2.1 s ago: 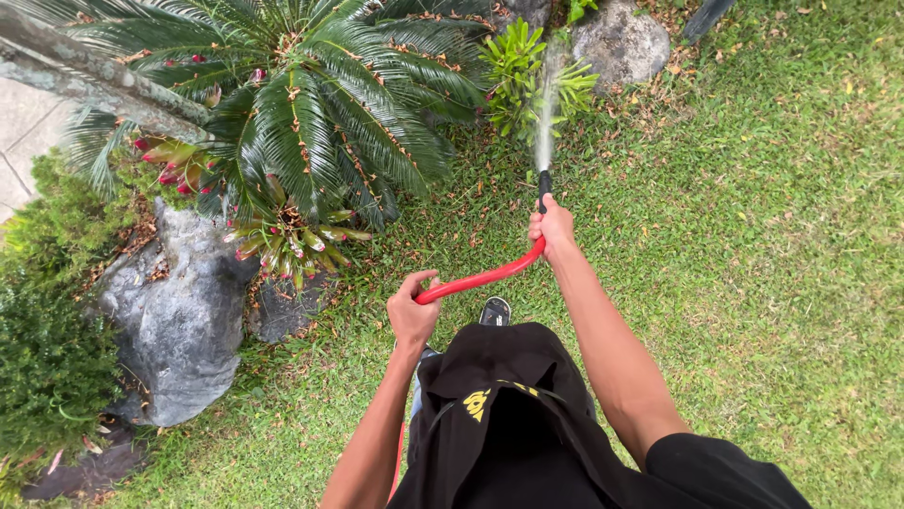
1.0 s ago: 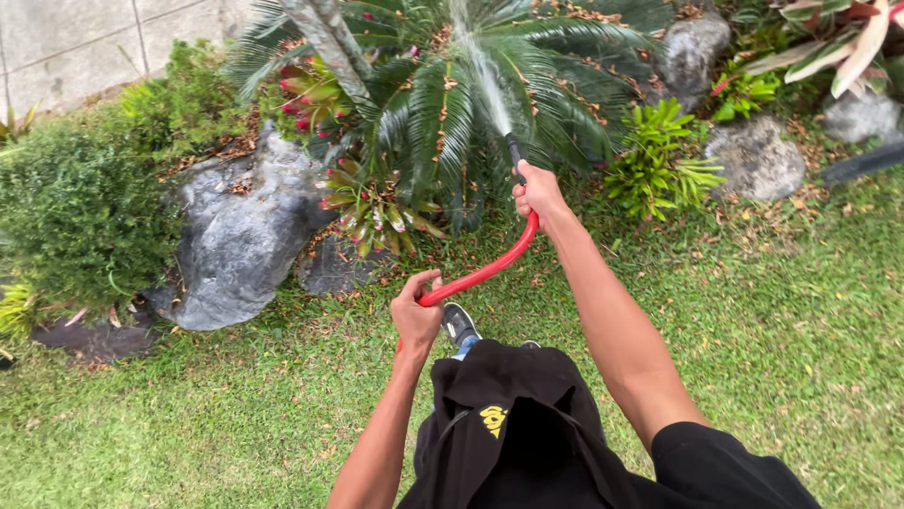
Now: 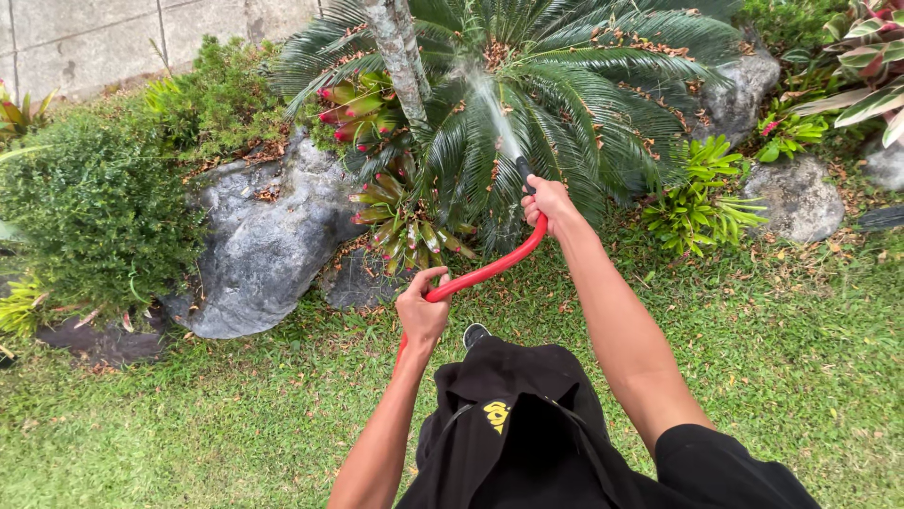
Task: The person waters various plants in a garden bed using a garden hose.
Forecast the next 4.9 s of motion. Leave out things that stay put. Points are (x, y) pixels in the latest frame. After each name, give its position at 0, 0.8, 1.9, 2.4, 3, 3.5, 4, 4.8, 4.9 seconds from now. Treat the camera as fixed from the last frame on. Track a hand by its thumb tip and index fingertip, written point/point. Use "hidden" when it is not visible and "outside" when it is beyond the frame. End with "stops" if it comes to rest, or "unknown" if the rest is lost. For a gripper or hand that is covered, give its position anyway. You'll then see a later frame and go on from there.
red garden hose with black nozzle: (496, 267) (489, 295) (591, 359) (603, 388) (618, 418) (672, 441) (759, 425) (890, 336) (897, 317)
left hand: (447, 277)/(442, 269) (433, 298)/(431, 291) (558, 371)/(553, 364) (569, 411)/(561, 403) (580, 443)/(573, 434) (643, 454)/(640, 444) (728, 426)/(732, 414) (861, 330)/(867, 316) (874, 305)/(881, 293)
right hand: (531, 177)/(527, 191) (507, 215)/(501, 226) (599, 282)/(596, 295) (608, 296)/(603, 308) (636, 310)/(627, 320) (723, 354)/(712, 362) (805, 356)/(797, 365) outside outside

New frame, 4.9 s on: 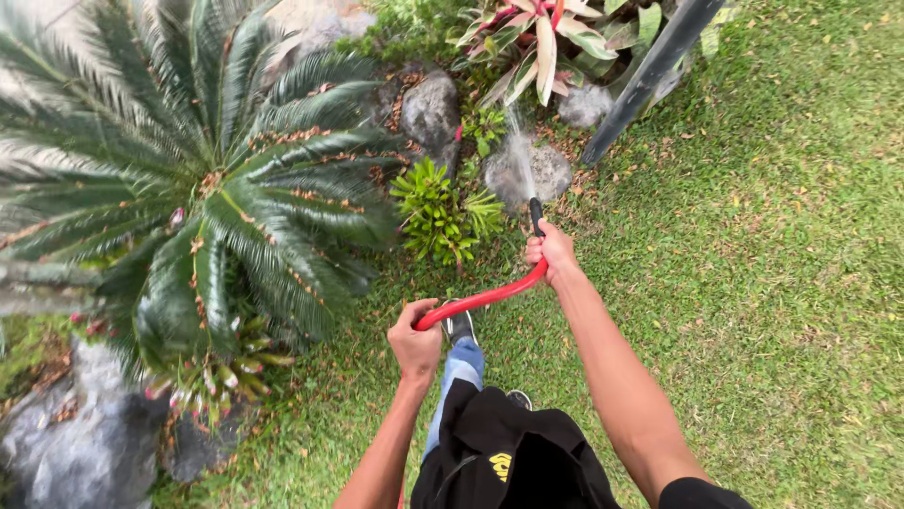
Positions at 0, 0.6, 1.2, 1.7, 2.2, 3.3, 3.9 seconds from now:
red garden hose with black nozzle: (489, 297) (492, 144) (510, 122) (558, 61) (546, 75) (483, 142) (485, 159)
left hand: (433, 312)/(430, 301) (432, 130)/(430, 118) (464, 113)/(462, 101) (515, 41)/(512, 28) (507, 62)/(502, 53) (440, 147)/(435, 143) (439, 158)/(435, 154)
right hand: (541, 219)/(537, 230) (561, 97)/(552, 107) (566, 77)/(558, 86) (608, 23)/(600, 34) (582, 24)/(578, 36) (498, 73)/(499, 86) (506, 94)/(504, 106)

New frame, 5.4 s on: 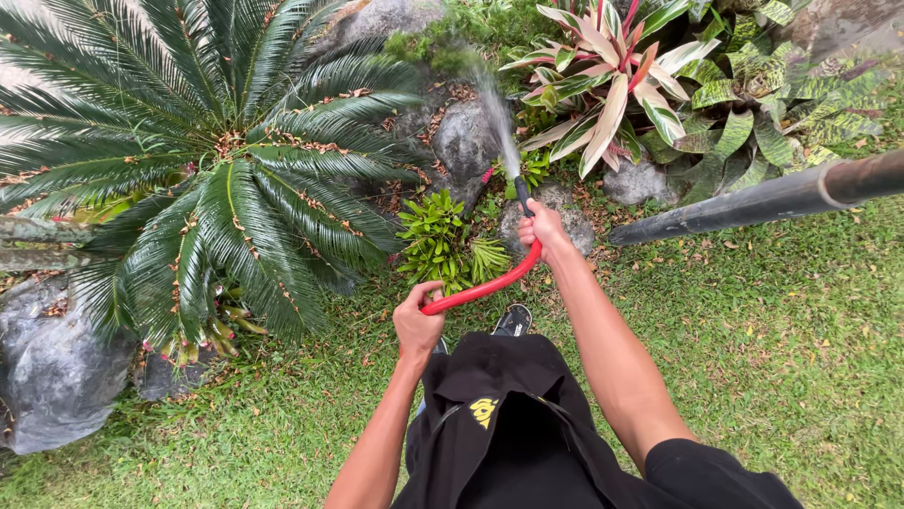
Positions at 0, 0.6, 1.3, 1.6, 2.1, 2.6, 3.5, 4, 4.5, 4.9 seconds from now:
red garden hose with black nozzle: (490, 287) (490, 278) (513, 271) (516, 271) (522, 272) (532, 272) (560, 277) (562, 271) (559, 273) (551, 270)
left hand: (439, 292)/(438, 283) (437, 284)/(436, 276) (462, 275)/(460, 266) (464, 275)/(462, 266) (472, 277)/(471, 268) (479, 275)/(478, 266) (508, 275)/(507, 265) (510, 270)/(509, 260) (507, 273)/(506, 263) (502, 267)/(501, 258)
right hand: (529, 201)/(521, 209) (534, 197)/(525, 206) (566, 186)/(564, 201) (567, 186)/(564, 200) (572, 185)/(570, 199) (590, 188)/(587, 201) (648, 203)/(639, 213) (660, 202)/(646, 210) (654, 214)/(639, 219) (645, 222)/(632, 225)

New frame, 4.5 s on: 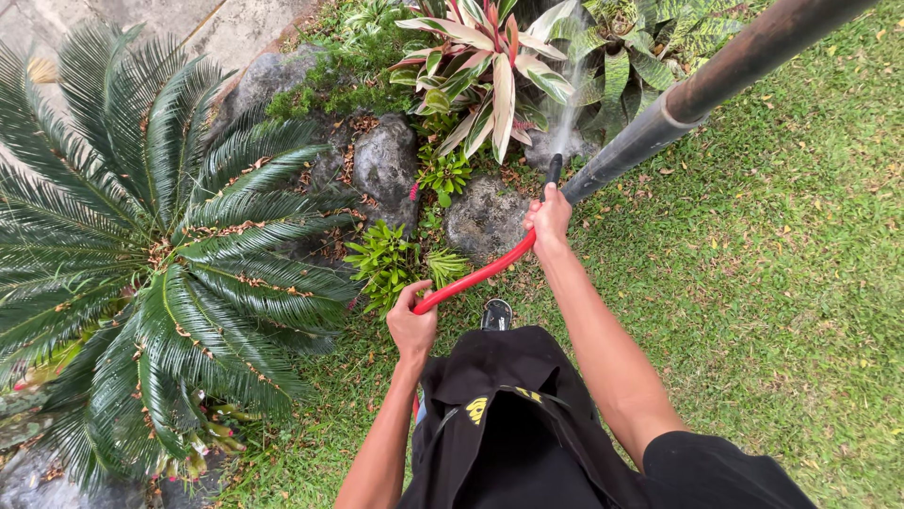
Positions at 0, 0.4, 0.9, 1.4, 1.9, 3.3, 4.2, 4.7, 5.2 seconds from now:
red garden hose with black nozzle: (483, 273) (476, 273) (474, 281) (466, 288) (474, 288) (465, 289) (424, 333) (444, 377) (472, 416)
left hand: (431, 292)/(427, 283) (424, 289)/(420, 281) (425, 296)/(421, 287) (419, 303)/(415, 293) (429, 300)/(423, 291) (418, 306)/(413, 298) (376, 368)/(370, 362) (393, 411)/(385, 402) (418, 454)/(414, 445)
right hand: (552, 184)/(542, 194) (549, 194)/(539, 201) (522, 205)/(517, 217) (494, 211)/(489, 222) (517, 219)/(513, 232) (493, 199)/(491, 210) (423, 256)/(425, 269) (470, 283)/(468, 296) (500, 303)/(498, 316)

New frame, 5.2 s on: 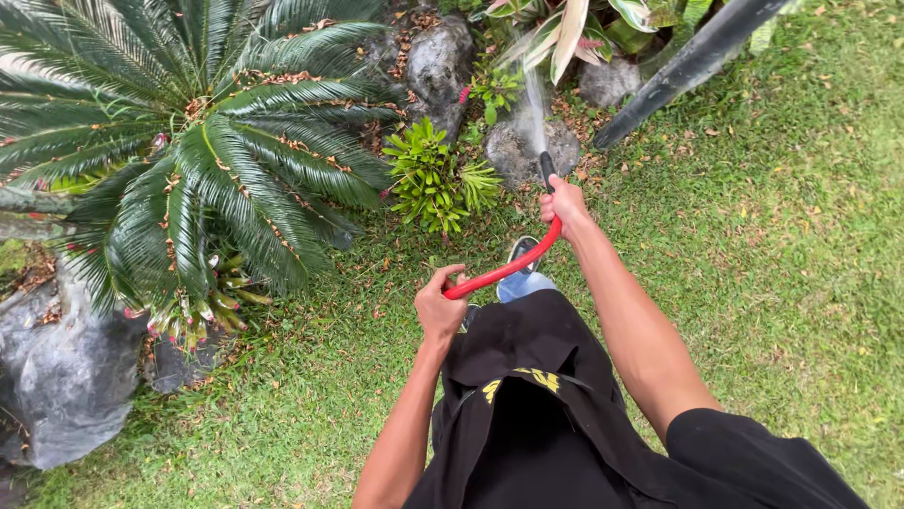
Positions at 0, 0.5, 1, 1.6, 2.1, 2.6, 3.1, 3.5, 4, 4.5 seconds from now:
red garden hose with black nozzle: (513, 267) (537, 270) (607, 224) (641, 202) (641, 192) (636, 184) (634, 183) (644, 175) (639, 178) (609, 187)
left hand: (464, 276)/(460, 267) (498, 287)/(491, 276) (625, 239)/(609, 240) (656, 213)/(640, 230) (657, 196)/(645, 210) (654, 190)/(639, 206) (652, 188)/(634, 203) (652, 179)/(653, 203) (641, 184)/(649, 207) (619, 191)/(608, 212)
right hand: (553, 175)/(549, 188) (574, 181)/(566, 192) (598, 146)/(589, 157) (623, 138)/(616, 157) (624, 126)/(612, 146) (613, 130)/(607, 147) (616, 114)/(610, 142) (622, 117)/(620, 139) (630, 117)/(622, 143) (612, 150)/(596, 168)

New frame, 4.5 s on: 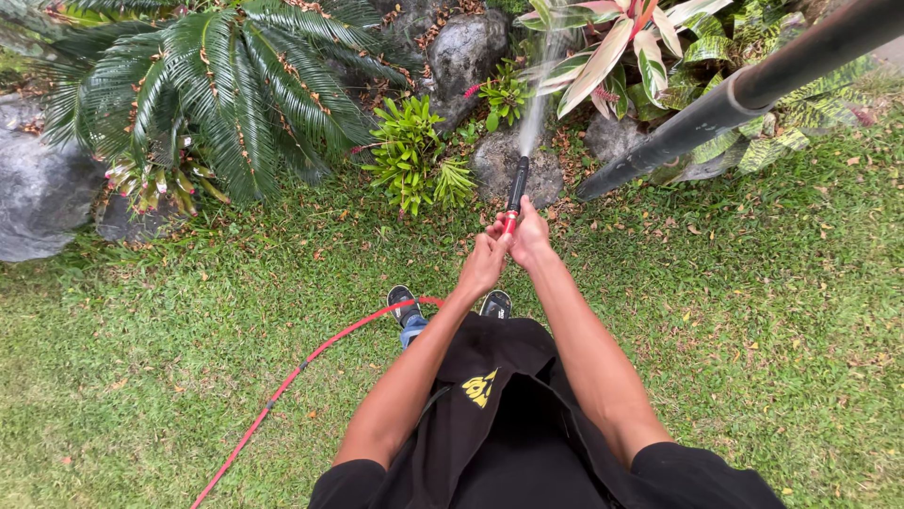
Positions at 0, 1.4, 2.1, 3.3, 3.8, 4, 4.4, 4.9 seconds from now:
red garden hose with black nozzle: (507, 229) (459, 304) (379, 334) (384, 374) (467, 370) (494, 364) (515, 370) (526, 415)
left hand: (506, 235)/(494, 251) (397, 298)/(405, 299) (280, 323)/(290, 322) (299, 337)/(304, 345) (370, 328)/(377, 337) (399, 328)/(405, 328) (420, 326)/(428, 332) (437, 364)/(443, 373)
right hand: (528, 197)/(508, 208) (472, 210)/(458, 228) (364, 223)/(353, 236) (412, 283)/(399, 300) (508, 273)/(489, 290) (557, 266)/(539, 281) (587, 273)/(568, 284) (594, 319)/(577, 331)

